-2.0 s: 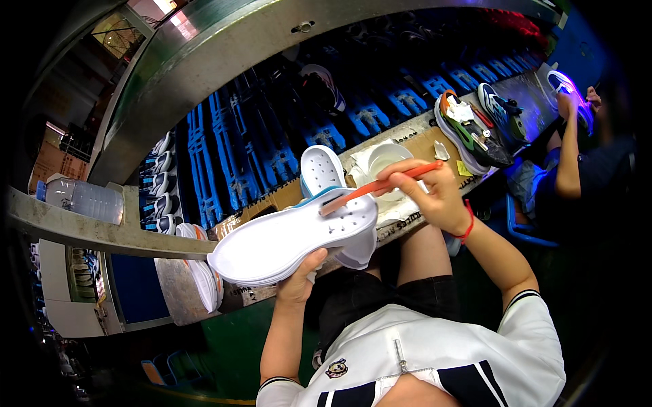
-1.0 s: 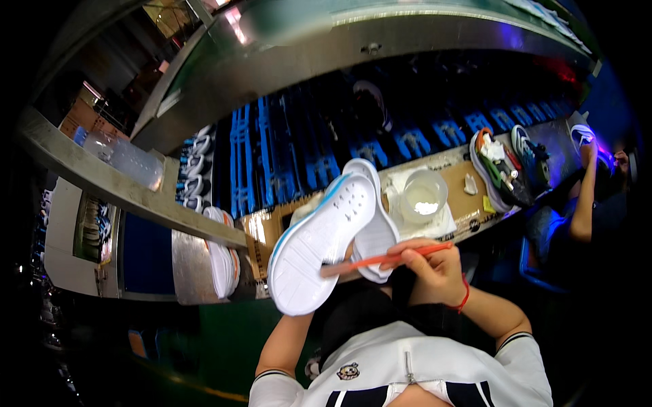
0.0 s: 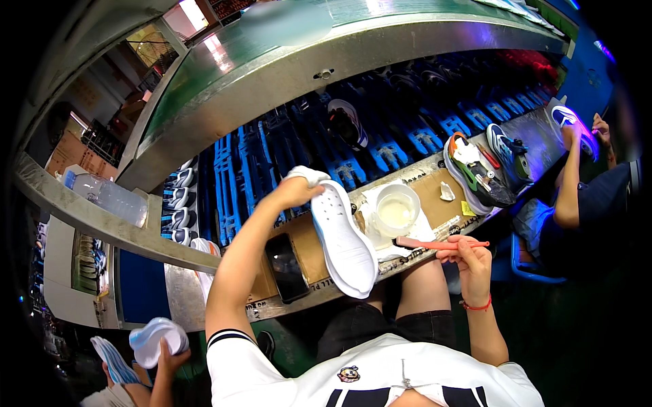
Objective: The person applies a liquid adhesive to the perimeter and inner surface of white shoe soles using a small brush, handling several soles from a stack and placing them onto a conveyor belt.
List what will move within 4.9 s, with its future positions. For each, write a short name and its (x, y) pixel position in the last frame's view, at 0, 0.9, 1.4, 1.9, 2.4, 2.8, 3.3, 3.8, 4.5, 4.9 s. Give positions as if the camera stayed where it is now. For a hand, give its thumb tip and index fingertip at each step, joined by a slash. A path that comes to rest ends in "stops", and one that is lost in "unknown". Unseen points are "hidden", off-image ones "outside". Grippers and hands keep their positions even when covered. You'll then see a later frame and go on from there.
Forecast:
orange-handled brush: (440, 245) (419, 197) (429, 193) (416, 191) (365, 248) (411, 185) (378, 231) (389, 215) (374, 259) (438, 211)
white sole with blue trim: (342, 239) (305, 239) (348, 235) (358, 246) (360, 255) (364, 256) (324, 257) (316, 261) (309, 275) (279, 239)
left hand: (323, 190)/(324, 180) (272, 285)/(323, 245) (331, 266)/(343, 249) (337, 281)/(349, 257) (322, 261)/(366, 261) (327, 267)/(375, 264) (349, 277)/(341, 249) (346, 275)/(335, 251) (327, 272)/(311, 243) (344, 218)/(310, 180)
right hand: (465, 239)/(449, 239) (425, 187)/(424, 193) (444, 181)/(433, 185) (426, 181)/(419, 184) (372, 242)/(367, 245) (425, 171)/(416, 180) (393, 230)/(384, 228) (402, 209)/(394, 210) (391, 247)/(379, 252) (472, 202)/(450, 203)

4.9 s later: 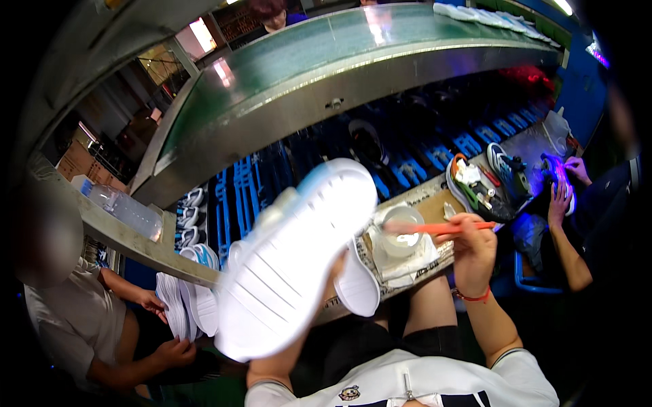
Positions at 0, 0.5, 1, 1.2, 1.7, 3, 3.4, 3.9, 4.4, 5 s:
orange-handled brush: (438, 229) (468, 242) (449, 242) (436, 223) (424, 216) (358, 256) (410, 205) (372, 247) (370, 244) (382, 260)
white sole with blue trim: (293, 259) (297, 33) (297, 33) hidden hidden hidden hidden hidden hidden hidden
white sole with blue trim: (354, 273) (354, 273) (302, 189) (286, 229) (316, 258) (358, 282) (358, 283) (332, 274) (322, 277) (315, 288)
left hand: (354, 238)/(322, 204) (352, 192)/(347, 174) (270, 207)/(272, 199) (294, 265)/(291, 247) (308, 287)/(330, 266) (320, 287)/(364, 294) (326, 288)/(369, 292) (354, 294)/(342, 267) (349, 291)/(335, 265) (334, 290)/(317, 268)
right hand: (469, 219)/(449, 222) (491, 239)/(477, 238) (468, 237)/(456, 239) (447, 215)/(439, 219) (428, 206)/(428, 211) (366, 248)/(362, 251) (419, 197)/(410, 204) (386, 244)/(377, 241) (389, 234)/(381, 234) (397, 254)/(388, 255)

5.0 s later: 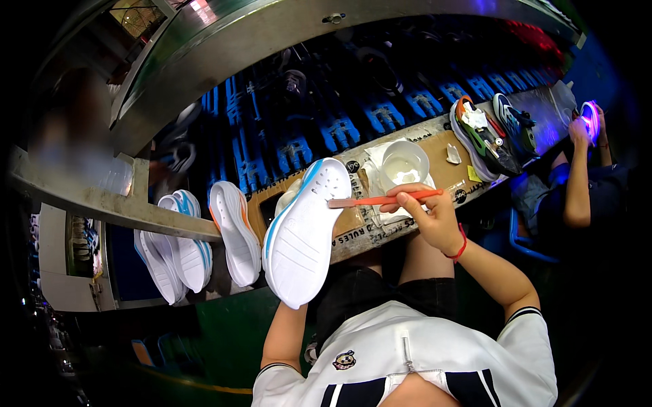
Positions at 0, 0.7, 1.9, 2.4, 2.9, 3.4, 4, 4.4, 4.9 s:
orange-handled brush: (384, 200) (474, 182) (449, 160) (428, 155) (434, 155) (420, 147) (343, 221) (375, 153) (395, 156)
white sole with blue trim: (307, 232) outside hidden hidden hidden hidden hidden hidden hidden
white sole with orange trim: (235, 233) (235, 233) (270, 181) (328, 208) (350, 199) (363, 209) (353, 227) (361, 222) (294, 214)
left hand: (328, 233)/(308, 207) outside (251, 209)/(252, 186) (305, 226)/(329, 211) (334, 208)/(356, 206) (346, 226)/(370, 223) (326, 222)/(366, 231) (335, 221)/(376, 234) (308, 231)/(306, 202)
right hand: (402, 195)/(391, 196) (501, 187)/(484, 175) (462, 154)/(453, 158) (433, 149)/(433, 149) (442, 148)/(435, 150) (426, 142)/(422, 143) (350, 215)/(345, 212) (376, 152)/(373, 151) (405, 144)/(396, 147)

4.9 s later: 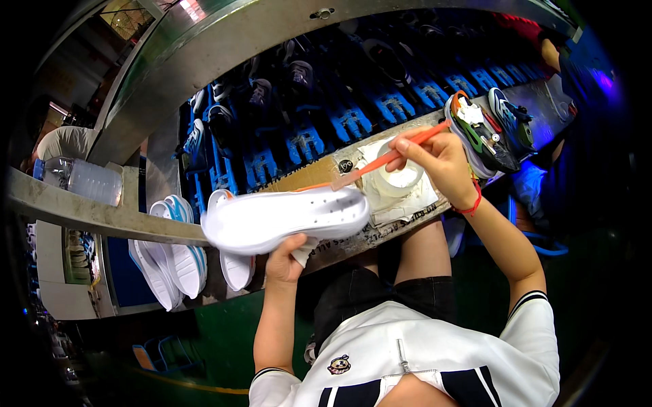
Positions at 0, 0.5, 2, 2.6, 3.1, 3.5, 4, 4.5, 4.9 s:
orange-handled brush: (389, 157) (391, 167) (467, 173) (439, 198) (439, 195) (442, 176) (440, 158) (430, 157) (442, 146)
white sole with orange trim: (286, 219) (290, 235) outside outside stops
white sole with orange trim: (234, 259) (234, 259) (234, 259) (238, 241) (216, 184) (291, 223) (285, 207) (325, 212) (343, 221)
left hand: (302, 236)/(299, 204) (333, 235)/(297, 200) outside (243, 206)/(246, 205) (205, 155)/(208, 150) (289, 251)/(288, 212) (267, 239)/(303, 210) (295, 230)/(330, 213) (306, 225)/(350, 218)
right hand: (400, 145)/(390, 148) (397, 167)/(391, 162) (488, 166)/(474, 163) (452, 189)/(442, 190) (451, 187)/(442, 187) (456, 171)/(446, 168) (453, 153)/(447, 151) (435, 150)/(435, 150) (451, 139)/(444, 141)

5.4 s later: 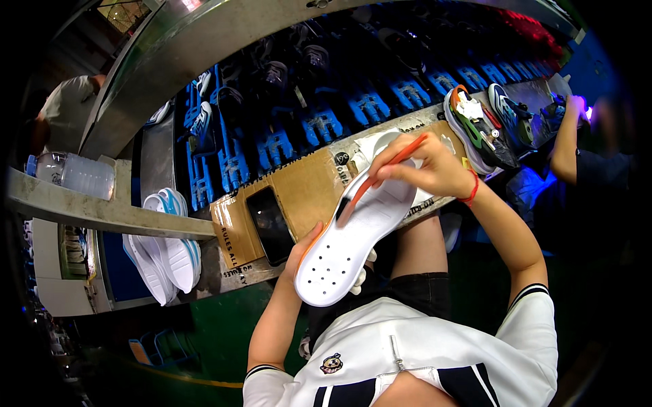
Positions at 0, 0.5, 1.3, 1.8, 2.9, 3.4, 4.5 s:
orange-handled brush: (379, 174) (426, 130) (383, 198) (371, 172) (453, 123) (450, 189) (412, 229)
white sole with orange trim: (354, 224) (346, 219) (318, 196) (306, 195) (306, 109) outside outside
left hand: (317, 222)/(361, 229) (309, 221)/(359, 219) (284, 210)/(317, 197) (277, 212)/(309, 195) (247, 106)/(293, 72) (301, 170)/(313, 159) (188, 271)/(186, 263)
right hand: (384, 176)/(377, 175) (433, 131)/(428, 128) (395, 185)/(385, 189) (383, 172)/(377, 167) (476, 132)/(457, 121) (471, 187)/(458, 184) (432, 220)/(418, 221)

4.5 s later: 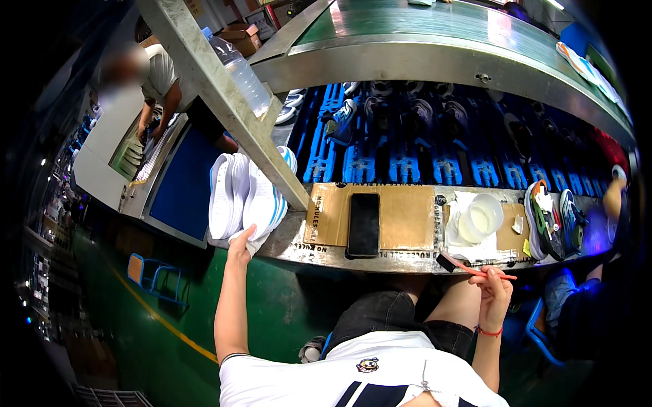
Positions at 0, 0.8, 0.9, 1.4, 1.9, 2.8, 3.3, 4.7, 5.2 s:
orange-handled brush: (476, 272) (458, 279) (459, 277) (531, 230) (440, 214) (418, 213) (420, 213) (421, 221) (535, 232)
stack of blue-striped white soles: (265, 198) (259, 258) (276, 251) (410, 201) (433, 208) (423, 206) (422, 208) (414, 204) (408, 205)
stack of white soles: (228, 195) (228, 195) (228, 195) (228, 195) (228, 195) (233, 197) (249, 216) (341, 205) (344, 203)
left hand: (256, 226)/(255, 219) (264, 305)/(259, 293) (277, 307)/(273, 293) (400, 246)/(397, 234) (422, 259)/(411, 235) (232, 222)/(226, 225) (247, 245)/(245, 239) (322, 241)/(291, 212) (361, 214)/(356, 172)
right hand: (493, 270)/(483, 268) (474, 279)/(466, 278) (474, 277)/(466, 277) (547, 246)/(528, 224) (420, 233)/(426, 225) (410, 235)/(405, 225) (413, 236)/(406, 222) (412, 238)/(409, 224) (530, 247)/(528, 228)

